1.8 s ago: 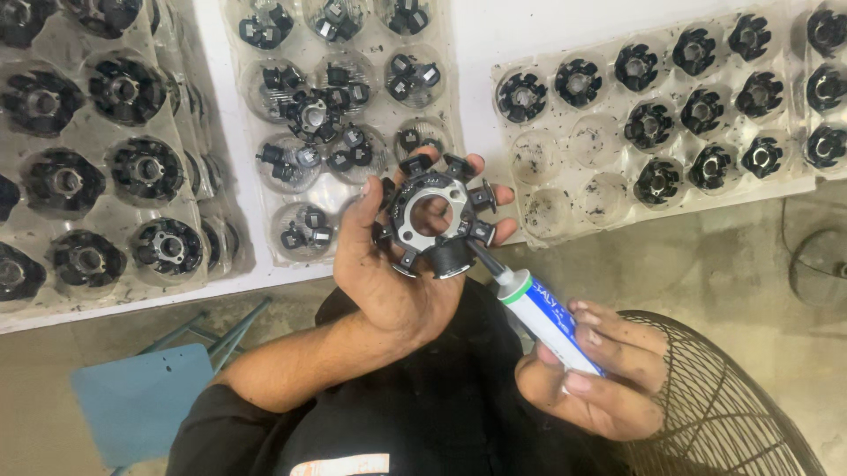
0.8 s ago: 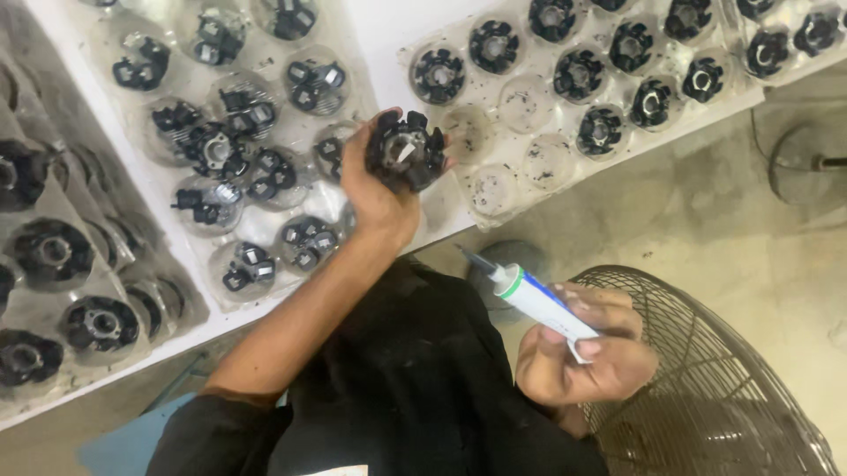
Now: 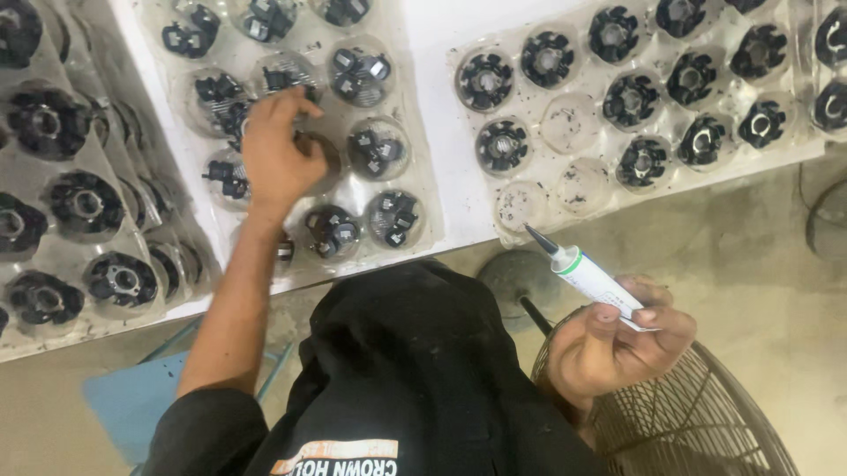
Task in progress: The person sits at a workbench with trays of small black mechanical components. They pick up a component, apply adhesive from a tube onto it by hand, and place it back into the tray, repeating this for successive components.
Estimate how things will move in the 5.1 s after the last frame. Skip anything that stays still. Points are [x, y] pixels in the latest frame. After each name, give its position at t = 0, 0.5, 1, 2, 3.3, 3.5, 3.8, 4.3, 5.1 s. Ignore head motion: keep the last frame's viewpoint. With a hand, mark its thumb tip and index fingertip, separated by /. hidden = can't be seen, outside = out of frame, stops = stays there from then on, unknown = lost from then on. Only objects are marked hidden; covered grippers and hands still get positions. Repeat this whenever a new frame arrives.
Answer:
white and blue adhesive tube: [592, 282] [552, 263] [534, 234] [500, 194] [491, 341] [491, 345] [508, 349] [492, 334] [601, 304]
black ring-shaped stator: [246, 126] [257, 134] [346, 217] [380, 198] [330, 301] [335, 295] [348, 259] [376, 251] [445, 153]
left hand: [315, 143]/[321, 112] [261, 167]/[277, 108] [378, 268]/[363, 169] [307, 155]/[394, 114] [272, 307]/[362, 245] [264, 291]/[355, 238] [257, 237]/[334, 191] [301, 223]/[373, 198] [418, 120]/[458, 126]
right hand: [608, 303]/[643, 316] [577, 284]/[606, 286] [560, 262]/[584, 247] [519, 232]/[541, 212] [495, 362]/[518, 393] [495, 360]/[519, 391] [518, 355]/[555, 399] [496, 354]/[520, 390] [608, 321]/[646, 344]

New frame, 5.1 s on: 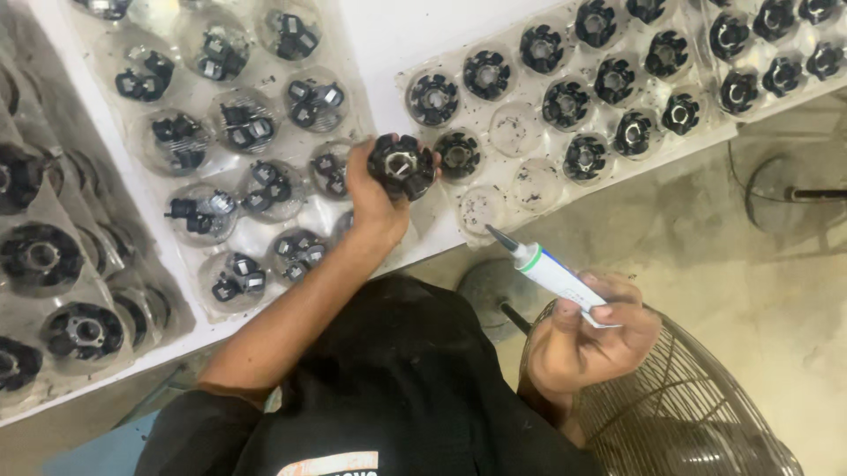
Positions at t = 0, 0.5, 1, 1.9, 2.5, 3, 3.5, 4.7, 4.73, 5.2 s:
white and blue adhesive tube: [556, 279] [596, 279] [575, 255] [373, 230] [344, 254] [325, 270] [315, 359] [328, 354] [328, 355] [304, 357]
black ring-shaped stator: [401, 167] [511, 132] [508, 126] stops
small black coil with metal core: hidden hidden hidden [217, 285] [263, 248] [147, 295] [126, 374] [142, 360] [143, 360] [175, 342]
left hand: [371, 138]/[410, 140] [522, 99]/[520, 95] [487, 177]/[502, 150] [221, 291]/[209, 271] [272, 253]/[257, 249] [176, 301]/[117, 282] [165, 379]/[83, 347] [172, 378]/[103, 330] [173, 377]/[104, 330] [198, 366]/[161, 306]
right hand: [564, 293]/[599, 309] [607, 298]/[632, 304] [593, 273]/[610, 271] [400, 234]/[409, 219] [368, 260]/[380, 243] [349, 295]/[374, 271] [329, 364]/[366, 372] [348, 380]/[351, 400] [348, 381]/[352, 400] [322, 368]/[334, 391]

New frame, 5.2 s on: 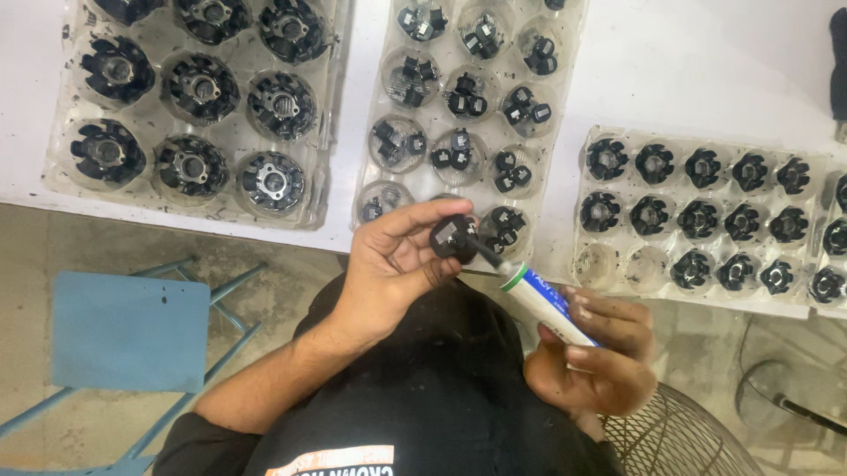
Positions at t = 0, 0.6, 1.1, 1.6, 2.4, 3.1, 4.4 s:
white and blue adhesive tube: [543, 303] [542, 301] [539, 304] [578, 293] [571, 291] [595, 291] [540, 319]
small black coil with metal core: [454, 237] [465, 252] [460, 251] [392, 155] [392, 204] hidden hidden
small black coil with metal core: hidden hidden hidden hidden hidden [450, 219] [460, 246]
left hand: [458, 264]/[464, 204] [452, 274]/[471, 228] [437, 261]/[471, 231] [386, 173]/[397, 142] [379, 209]/[393, 199] [445, 240]/[433, 210] [457, 266]/[469, 212]
right hand: [541, 319]/[577, 339] [535, 334]/[578, 345] [531, 337]/[570, 347] [591, 315]/[622, 331] [577, 306]/[610, 327] [613, 320]/[643, 313] [532, 357]/[567, 358]

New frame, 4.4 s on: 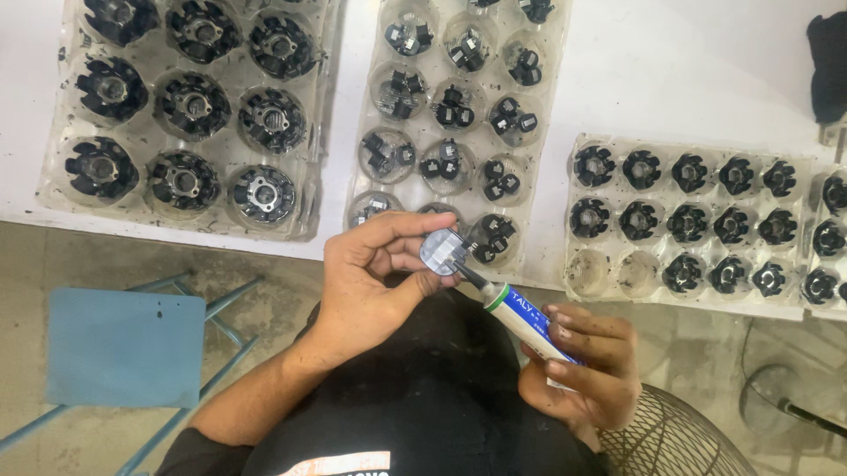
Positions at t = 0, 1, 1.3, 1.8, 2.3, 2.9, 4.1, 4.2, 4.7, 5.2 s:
white and blue adhesive tube: [525, 323] [553, 320] [532, 321] [526, 323] [570, 304] [563, 304] [571, 305] [573, 306] [568, 292] [542, 318]
small black coil with metal core: [443, 251] [459, 265] [457, 274] [451, 275] [376, 213] [381, 225] hidden hidden hidden hidden
small black coil with metal core: hidden hidden hidden [382, 165] [382, 165] [382, 165] [385, 169] [385, 167] [409, 176] [454, 248]
left hand: [441, 272]/[450, 218] [451, 286]/[465, 242] [444, 291]/[462, 252] [431, 286]/[458, 256] [378, 227]/[378, 200] [378, 239]/[390, 227] [378, 169]/[375, 154] [388, 171]/[374, 162] [410, 192]/[413, 165] [451, 266]/[461, 211]
right hand: [519, 361]/[551, 361] [548, 341]/[585, 356] [529, 349]/[562, 360] [526, 345]/[555, 360] [579, 312]/[614, 343] [566, 318]/[597, 339] [573, 318]/[604, 337] [574, 320]/[604, 339] [569, 318]/[606, 314] [552, 329]/[591, 348]

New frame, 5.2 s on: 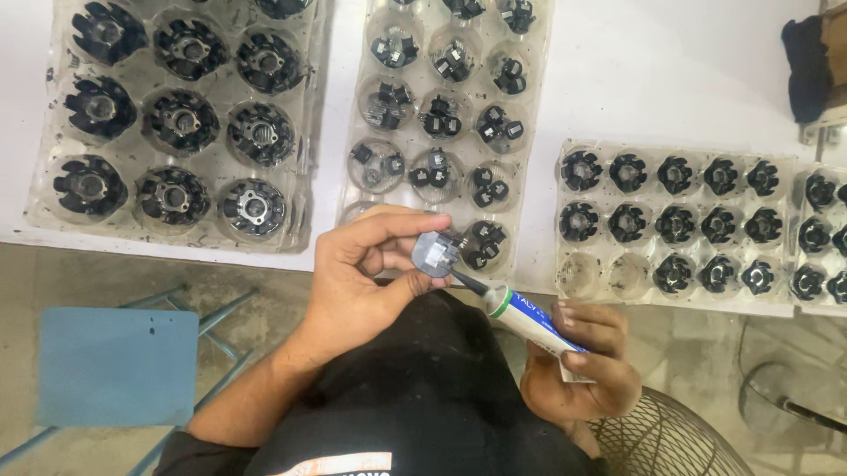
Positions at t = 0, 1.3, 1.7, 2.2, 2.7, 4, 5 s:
white and blue adhesive tube: [529, 321] [514, 314] [521, 318] [521, 318] [554, 306] [583, 263] [488, 307]
small black coil with metal core: [434, 254] [429, 244] [448, 268] [443, 267] [370, 172] hidden hidden
small black coil with metal core: hidden [360, 152] [360, 152] [360, 152] hidden [371, 163] [369, 221]
left hand: [437, 272]/[443, 218] [438, 269]/[439, 216] [438, 291]/[454, 246] [428, 283]/[448, 246] [377, 190]/[364, 159] [356, 164]/[368, 152] [386, 253]/[386, 207]
right hand: [540, 331]/[577, 349] [513, 343]/[544, 348] [513, 357]/[556, 357] [513, 348]/[548, 355] [552, 320]/[588, 336] [595, 278]/[632, 292] [491, 312]/[522, 325]

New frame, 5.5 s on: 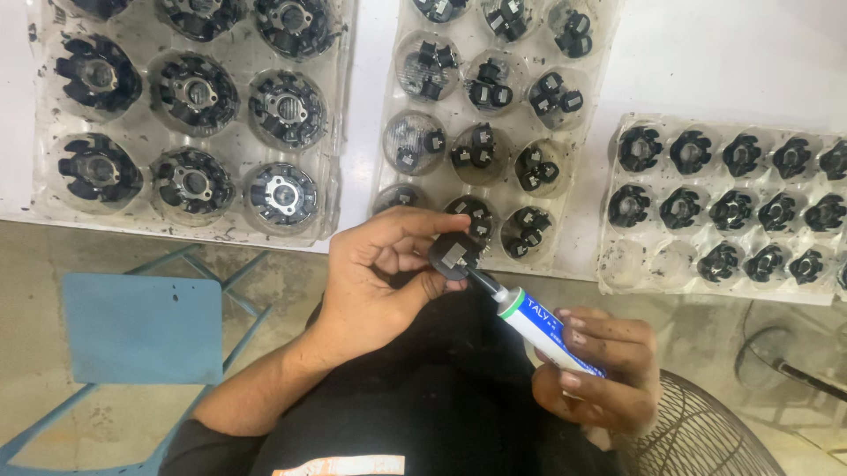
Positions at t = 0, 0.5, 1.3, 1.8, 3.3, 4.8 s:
white and blue adhesive tube: [540, 328] [545, 327] [555, 320] [606, 310] [673, 307] [685, 284]
small black coil with metal core: [454, 254] [451, 250] [482, 270] [428, 149] hidden hidden
left hand: [450, 274]/[462, 221] [446, 271]/[456, 216] [463, 287]/[482, 241] [428, 173]/[421, 129] [518, 226]/[528, 208] [507, 220]/[520, 213]
right hand: [536, 351]/[566, 366] [543, 341]/[570, 364] [557, 338]/[588, 359] [611, 317]/[654, 350] [681, 326]/[717, 338] [699, 305]/[734, 314]

